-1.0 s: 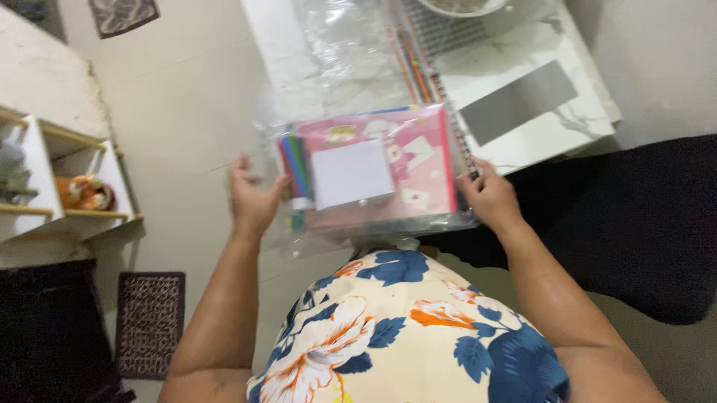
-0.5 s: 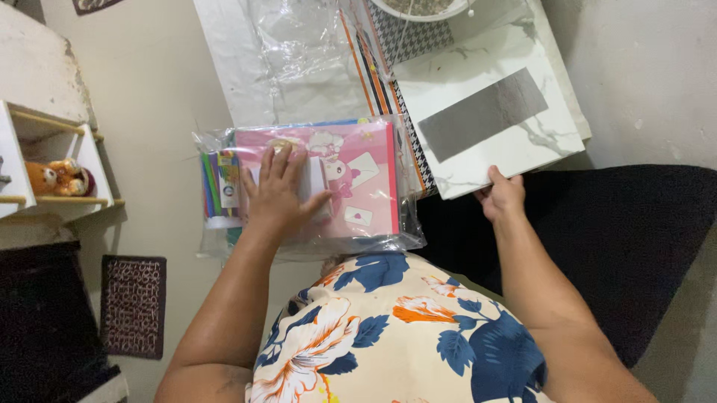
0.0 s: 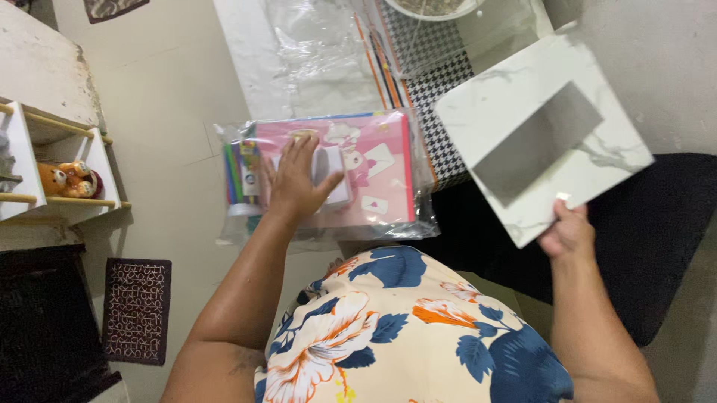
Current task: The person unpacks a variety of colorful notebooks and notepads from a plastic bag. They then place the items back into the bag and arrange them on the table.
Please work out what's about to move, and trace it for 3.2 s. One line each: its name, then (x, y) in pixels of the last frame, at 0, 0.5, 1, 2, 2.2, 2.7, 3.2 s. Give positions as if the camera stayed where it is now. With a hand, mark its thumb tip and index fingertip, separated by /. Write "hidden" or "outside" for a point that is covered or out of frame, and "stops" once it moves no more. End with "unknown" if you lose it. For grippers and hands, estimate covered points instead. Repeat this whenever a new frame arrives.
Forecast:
clear plastic bag of colorful notebooks and stationery: (325, 179) (292, 173) (292, 173) hidden hidden (427, 167) (432, 168)
white marble-patterned tile with gray strip: (543, 137) (430, 137) (357, 161) (370, 163) (362, 166) (342, 187) (342, 188)
left hand: (340, 176)/(314, 139) (259, 157)/(254, 139) (291, 183)/(262, 147) (311, 183)/(286, 164) (298, 189)/(269, 167) (246, 175)/(271, 178) (239, 171)/(269, 176)
right hand: (557, 199)/(562, 186) (499, 190)/(496, 176) (427, 172)/(424, 157) (407, 164)/(430, 149) (395, 183)/(424, 153) (428, 177)/(422, 182) (416, 196)/(416, 187)

